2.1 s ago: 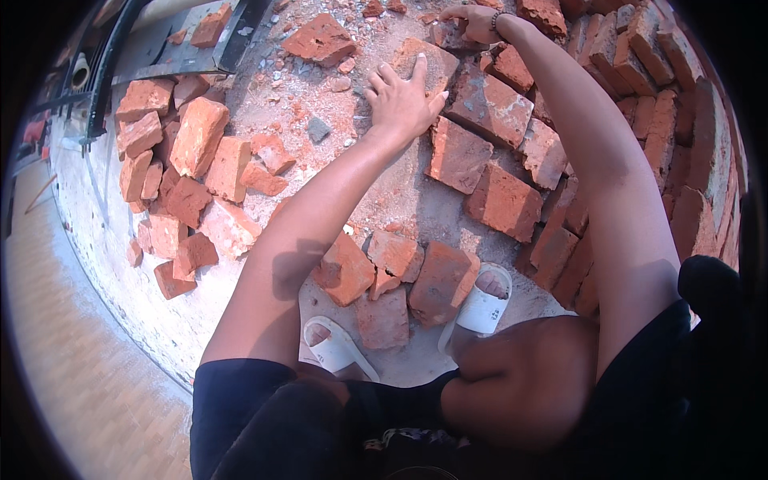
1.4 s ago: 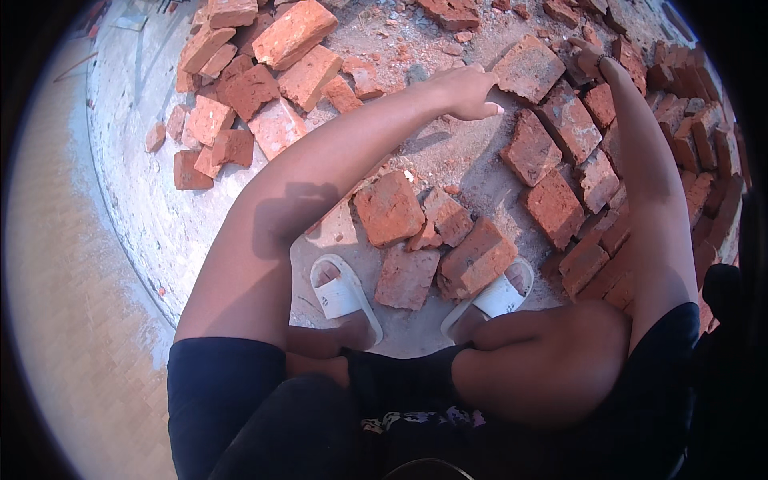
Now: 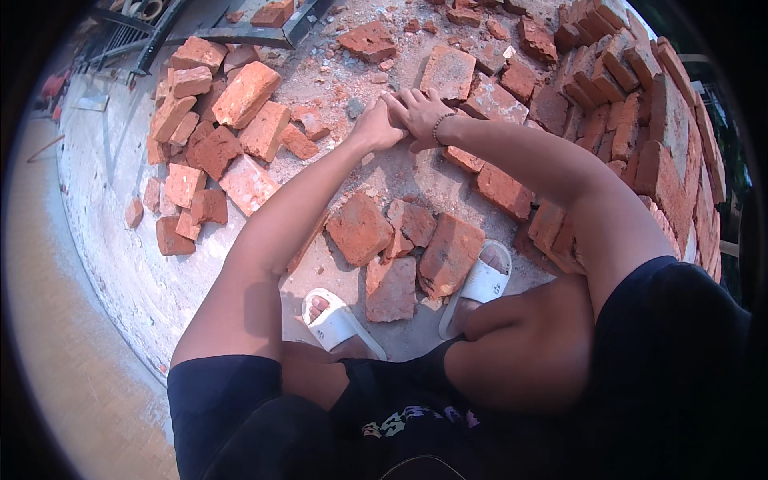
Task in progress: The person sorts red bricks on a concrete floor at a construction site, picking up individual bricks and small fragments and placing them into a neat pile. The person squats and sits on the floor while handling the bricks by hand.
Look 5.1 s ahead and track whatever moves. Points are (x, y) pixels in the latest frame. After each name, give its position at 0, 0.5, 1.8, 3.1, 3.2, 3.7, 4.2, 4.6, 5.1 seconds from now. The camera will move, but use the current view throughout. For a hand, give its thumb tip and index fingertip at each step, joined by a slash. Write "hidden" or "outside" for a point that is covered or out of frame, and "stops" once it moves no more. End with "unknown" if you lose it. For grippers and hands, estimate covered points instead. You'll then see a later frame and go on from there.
chipped red half brick: (359, 227) (359, 227) (554, 112) (560, 102) stops
smooth long orange brick: (310, 240) (310, 240) (310, 240) (289, 224) (292, 225) (330, 172) (407, 119) (376, 172) (486, 113)
left hand: (407, 132)/(388, 104) (377, 154)/(373, 113) (261, 170)/(253, 152) (325, 224)/(298, 181) (322, 229)/(298, 184) (335, 182)/(283, 99) (408, 151)/(384, 131) (335, 158)/(366, 159) (311, 135)/(305, 138)
right hand: (415, 147)/(386, 96) (418, 144)/(388, 93) (561, 129)/(537, 103) (385, 204)/(365, 187) (393, 206)/(370, 187) (339, 208)/(329, 123) (398, 84)/(423, 93) (408, 189)/(331, 128) (502, 146)/(480, 78)

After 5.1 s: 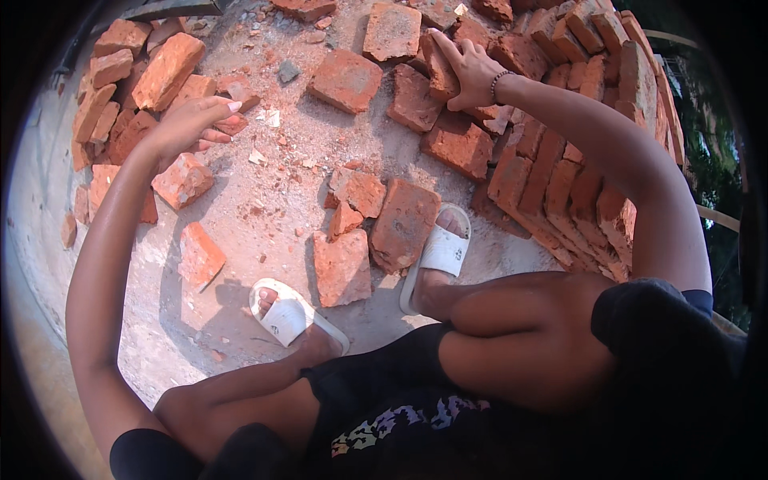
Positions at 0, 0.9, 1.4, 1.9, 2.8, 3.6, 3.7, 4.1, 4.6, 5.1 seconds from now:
smooth long orange brick: (440, 66) (503, 79) stops
worn brick with rounded end: (404, 223) (404, 223) (406, 218) (397, 171) (481, 120) stops
flat pinkish broken brick: (342, 268) (342, 268) (342, 268) (342, 268) (342, 268) outside outside (476, 24) (475, 18) (474, 9)
dark red pitted brick: (132, 134) (132, 134) (132, 134) (132, 134) (132, 134) (132, 134) (132, 134) (132, 134) (129, 136) (222, 93)
left hand: (238, 103)/(232, 110) (303, 209)/(301, 176) (313, 218)/(318, 174) (215, 160)/(207, 148) (278, 209)/(272, 191) (168, 147)/(161, 143) (166, 145)/(161, 141) (163, 159)/(154, 160) (171, 142)/(136, 118) (225, 89)/(215, 84)
right hand: (454, 103)/(431, 32) (408, 177)/(378, 149) (398, 244)/(365, 250) (430, 193)/(368, 141) (357, 252)/(322, 258) (357, 18)/outside outside (466, 31)/outside (402, 35)/(378, 1) (241, 131)/(260, 73)

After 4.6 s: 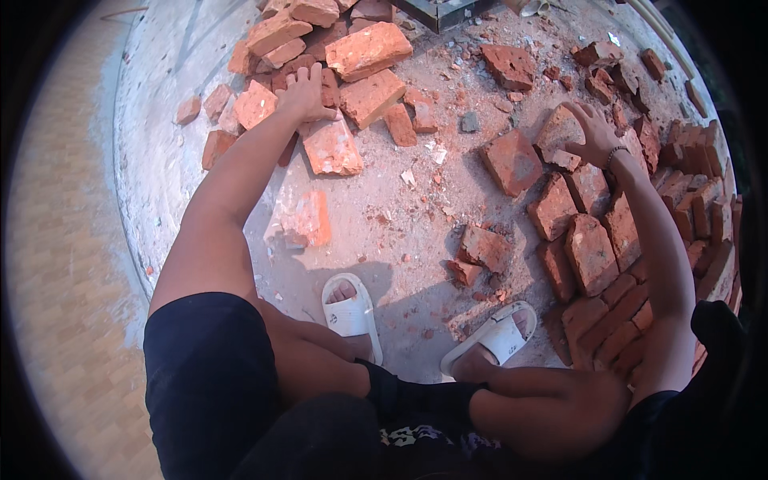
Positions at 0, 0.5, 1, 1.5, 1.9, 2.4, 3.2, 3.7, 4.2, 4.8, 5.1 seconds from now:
dark red pitted brick: (306, 82) (423, 119) (582, 94) (657, 158) (658, 161) stops
large rough orange brick: (367, 50) (367, 50) (367, 50) (367, 50) (375, 47) (529, 131) (596, 167) (596, 167) (601, 158) stops
white-stained long brick: (331, 145) (331, 145) (331, 145) (331, 145) (331, 145) (331, 145) (331, 145) (331, 145) (331, 143) (416, 172) (499, 153)
left hand: (337, 111)/(316, 68) (427, 113)/(412, 95) (499, 108)/(484, 81) (371, 89)/(350, 39) (368, 81)/(348, 33) (521, 146)/(511, 146) (429, 120)/(418, 114) (418, 115)/(409, 104) (326, 182)/(317, 118) (404, 202)/(382, 134) (492, 194)/(477, 108)
right hand: (569, 145)/(565, 103) (433, 167)/(457, 116) (570, 98)/(591, 83) (657, 127)/(669, 136) (614, 123)/(622, 112) (525, 92)/(524, 84) (577, 153)/(589, 117) (573, 161)/(582, 120) (507, 166)/(507, 123) (436, 196)/(468, 181) (495, 189)/(508, 146)

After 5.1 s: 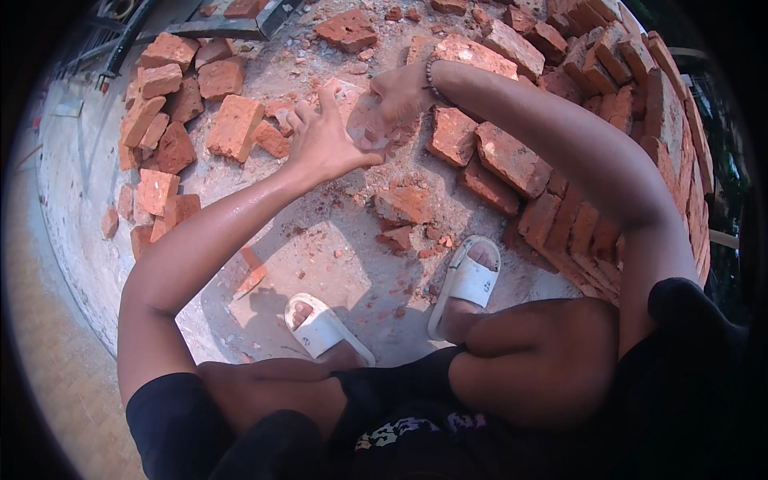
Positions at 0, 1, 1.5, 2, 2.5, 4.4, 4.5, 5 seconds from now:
white-stained long brick: (354, 114) (438, 115) (434, 115) (446, 108) stops
light orange brick: (234, 127) (234, 127) (234, 127) (239, 120) (315, 86) (565, 89) stops
bright orange half brick: (157, 192) (157, 192) (157, 192) (157, 192) (157, 192) (162, 182) (160, 182) (268, 159)
left hand: (376, 154)/(324, 86) (397, 142)/(376, 106) (358, 110)/(345, 87) (259, 125)/(223, 108) (305, 78)/(315, 74) (180, 185)/(148, 176) (176, 183)/(151, 177) (232, 111)/(299, 129)
right hand: (369, 148)/(373, 102) (419, 108)/(399, 89) (431, 132)/(404, 94) (389, 243)/(368, 199) (287, 101)/(335, 50) (413, 75)/(396, 58) (396, 83)/(379, 64) (290, 206)/(260, 91)

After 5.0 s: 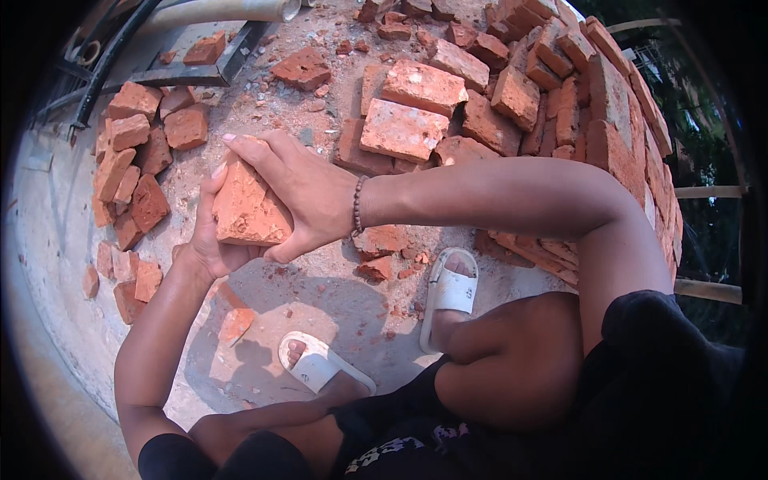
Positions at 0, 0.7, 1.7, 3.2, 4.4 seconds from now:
bright orange half brick: (250, 202) (472, 144) (493, 141) (504, 143) (504, 143)
small dark red brick chunk: (164, 268) (164, 268) (164, 268) (241, 229) (406, 215)
left hand: (207, 159)/(270, 171) (234, 185)/(237, 196) (242, 205)/(232, 208) (249, 235)/(229, 219) (386, 257)/(378, 212)
right hand: (274, 245)/(234, 138) (511, 146)/(457, 136) (520, 167)/(480, 144) (404, 260)/(385, 240) (416, 236)/(412, 189)

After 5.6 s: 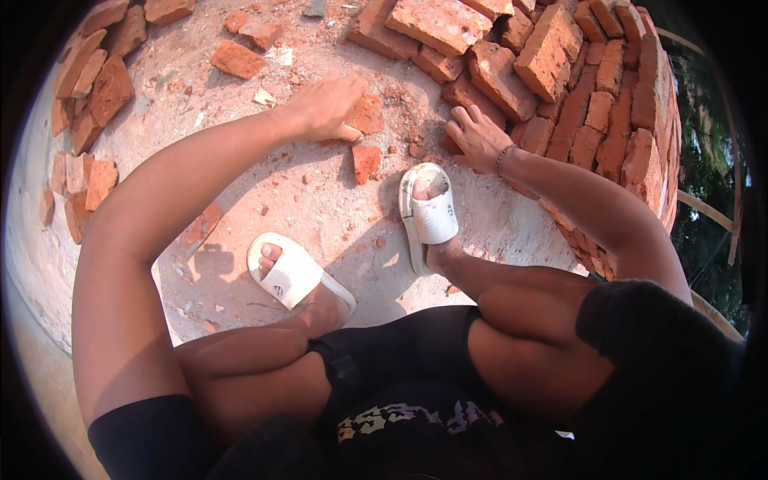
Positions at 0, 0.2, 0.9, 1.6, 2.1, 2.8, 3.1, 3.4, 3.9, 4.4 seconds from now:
small dark red brick chunk: (454, 140) (453, 136) (467, 142) (480, 149) (480, 149) (480, 149) (480, 149) (480, 149) (480, 149) hidden
mortar-stained brick fragment: (364, 114) (414, 111) (416, 116) (434, 103) stops
white-stained broken half brick: (202, 226) (202, 226) (202, 226) (255, 115) (394, 72) stops
brown-red half brick: (77, 217) (77, 217) (77, 217) (77, 217) (77, 217) (86, 224) (63, 207) (173, 76) (467, 135) (497, 121)
left hand: (353, 135)/(359, 90) (391, 119)/(415, 85) (219, 125)/(214, 95) (275, 146)/(222, 104) (401, 122)/(363, 64) (83, 211)/(74, 232) (48, 207)/(42, 223) (125, 101)/(127, 94) (465, 73)/(440, 59) (463, 149)/(473, 98)
right hand: (462, 156)/(455, 129) (464, 147)/(459, 117) (442, 136)/(417, 92) (424, 146)/(423, 120) (431, 133)/(430, 110) (421, 141)/(425, 106) (407, 139)/(408, 110) (366, 167)/(381, 73) (473, 160)/(441, 156) (467, 152)/(452, 158)

